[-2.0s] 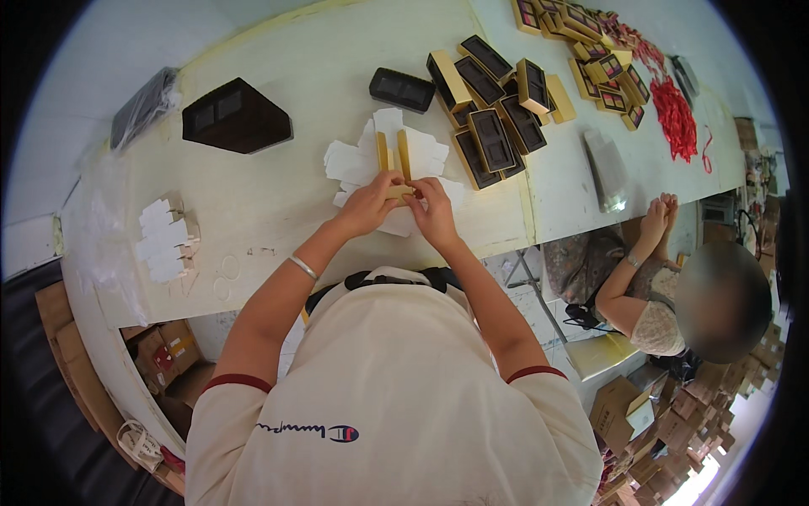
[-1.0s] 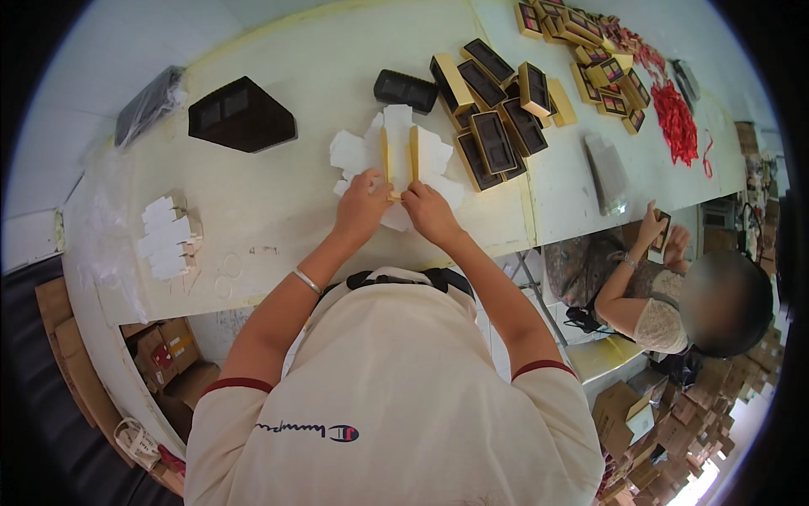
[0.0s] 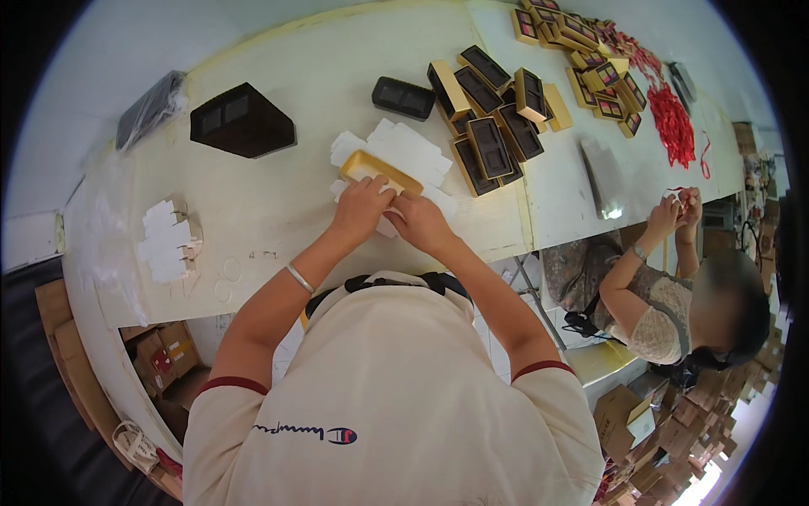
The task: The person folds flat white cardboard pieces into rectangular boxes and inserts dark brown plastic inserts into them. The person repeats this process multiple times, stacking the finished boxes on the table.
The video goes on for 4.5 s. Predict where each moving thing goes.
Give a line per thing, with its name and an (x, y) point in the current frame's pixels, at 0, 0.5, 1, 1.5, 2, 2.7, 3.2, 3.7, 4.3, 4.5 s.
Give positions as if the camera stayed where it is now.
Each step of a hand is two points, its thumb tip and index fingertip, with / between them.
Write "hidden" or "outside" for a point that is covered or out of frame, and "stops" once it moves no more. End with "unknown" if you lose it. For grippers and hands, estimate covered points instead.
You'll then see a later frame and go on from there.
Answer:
gold and white cardboard box: (380, 176) (386, 182) (389, 174) (388, 174) (391, 177) (391, 174) (387, 195) stops
dark brown plastic insert: (403, 97) (403, 97) (403, 97) (403, 97) (403, 97) (403, 97) (403, 97) (405, 99) (417, 178) (423, 204)
left hand: (384, 208)/(388, 195) (377, 220)/(374, 208) (382, 209)/(389, 195) (391, 211)/(390, 206) (394, 204)/(394, 200) (392, 214)/(390, 210) (378, 207)/(391, 175) (371, 224)/(373, 185) stops
right hand: (399, 216)/(393, 206) (410, 215)/(404, 201) (395, 211)/(402, 205) (410, 216)/(403, 195) (403, 214)/(402, 203) (407, 216)/(401, 205) (417, 221)/(410, 217) (428, 124)/(426, 116) (435, 164)/(444, 177) (430, 187)/(445, 200)

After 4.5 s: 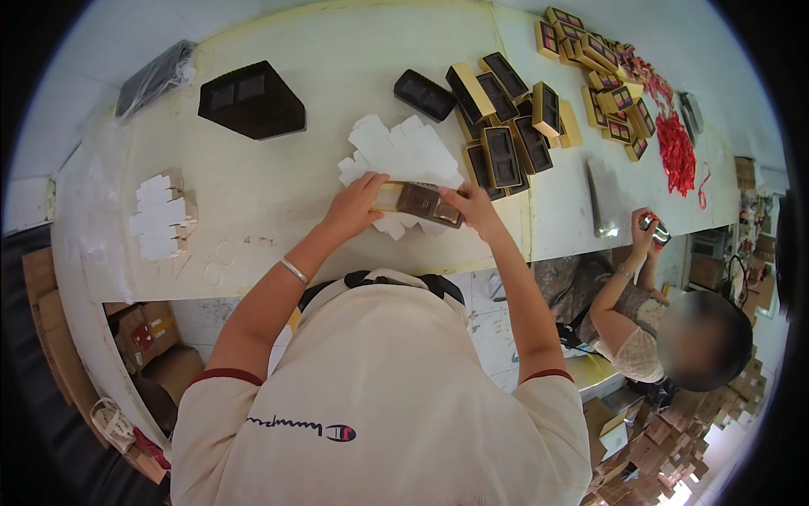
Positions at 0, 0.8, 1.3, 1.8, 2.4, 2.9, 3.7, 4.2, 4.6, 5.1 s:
gold and white cardboard box: (393, 197) (399, 193) (390, 187) (389, 189) (396, 192) (507, 92) stops
dark brown plastic insert: (430, 205) (403, 190) (392, 185) (389, 186) (395, 189) (506, 90) stops
left hand: (379, 216)/(386, 178) (393, 224)/(400, 165) (391, 218)/(399, 166) (389, 221)/(404, 170) (381, 185)/(369, 149) (377, 204)/(374, 167) (369, 205)/(370, 192) (379, 205)/(381, 187) (382, 204)/(382, 197) (388, 181)/(369, 164)
right hand: (439, 190)/(450, 203) (421, 211)/(419, 192) (422, 212)/(410, 199) (421, 212)/(411, 202) (410, 220)/(411, 181) (404, 220)/(411, 182) (416, 213)/(412, 200) (405, 210)/(407, 192) (411, 205)/(408, 197) (410, 179)/(409, 175)

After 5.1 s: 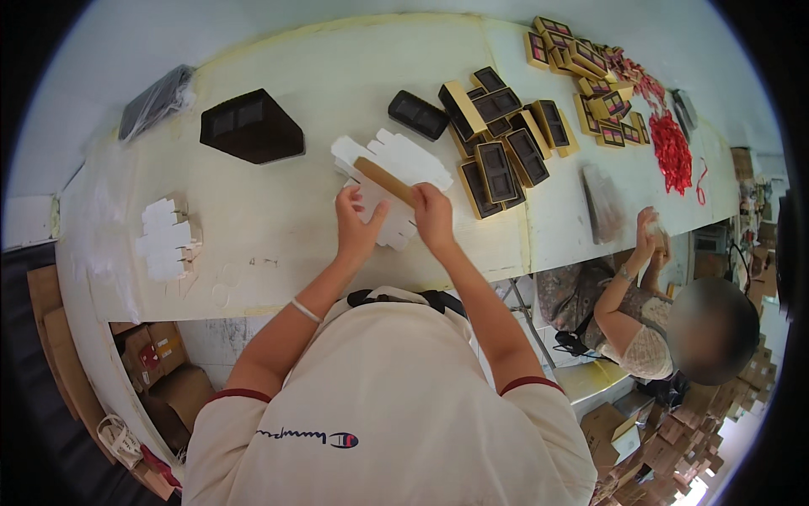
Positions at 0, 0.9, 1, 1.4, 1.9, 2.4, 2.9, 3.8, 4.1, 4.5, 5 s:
left hand: (386, 201)/(367, 185) (394, 226)/(390, 205) (385, 221)/(381, 205) (380, 210)/(378, 202) (376, 211)/(369, 209) (378, 225)/(371, 216) (355, 190)/(353, 173) (377, 237)/(386, 221) (384, 237)/(389, 215) (394, 223)/(386, 219) (394, 220)/(396, 205)
right hand: (407, 197)/(407, 194) (407, 221)/(406, 217) (400, 213)/(402, 207) (404, 221)/(398, 206) (407, 219)/(394, 202) (402, 217)/(394, 214) (396, 211)/(386, 205) (413, 233)/(409, 220) (394, 225)/(393, 219) (414, 238)/(400, 212) (405, 219)/(403, 210)

